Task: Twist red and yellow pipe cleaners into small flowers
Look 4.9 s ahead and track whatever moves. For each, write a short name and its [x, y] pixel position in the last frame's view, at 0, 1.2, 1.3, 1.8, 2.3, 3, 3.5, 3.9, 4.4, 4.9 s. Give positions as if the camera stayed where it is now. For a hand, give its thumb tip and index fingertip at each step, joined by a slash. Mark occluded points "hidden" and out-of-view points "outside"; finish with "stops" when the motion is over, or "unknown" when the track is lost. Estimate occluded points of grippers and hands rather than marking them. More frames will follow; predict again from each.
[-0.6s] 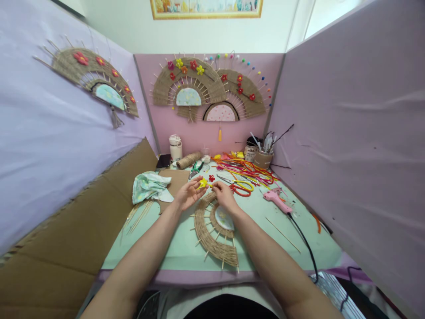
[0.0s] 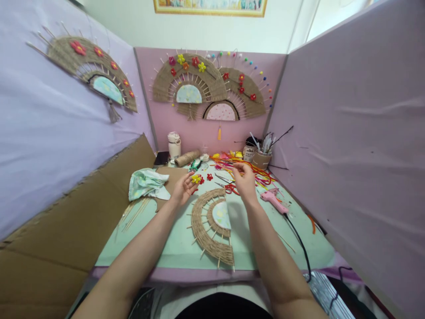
yellow pipe cleaner flower: [196, 179] [182, 175] [183, 176] [185, 178] [191, 181] [196, 182] [194, 181] [196, 182] stops
small red-handled scissors: hidden [231, 174] [224, 176] [208, 189] [206, 190] [211, 186] [209, 188] [210, 187] [211, 193] [211, 193]
left hand: [190, 174]/[194, 172] [177, 170]/[181, 168] [179, 171]/[183, 168] [184, 175]/[185, 171] [190, 180]/[193, 172] [199, 184]/[196, 178] [197, 183]/[196, 181] [200, 183]/[197, 182] [200, 188]/[199, 186] [201, 187]/[199, 187]
right hand: [234, 168]/[233, 165] [230, 178]/[227, 172] [224, 179]/[221, 172] [205, 193]/[204, 185] [207, 195]/[203, 187] [211, 192]/[208, 185] [209, 194]/[207, 186] [212, 190]/[208, 184] [213, 193]/[209, 187] [213, 193]/[209, 192]

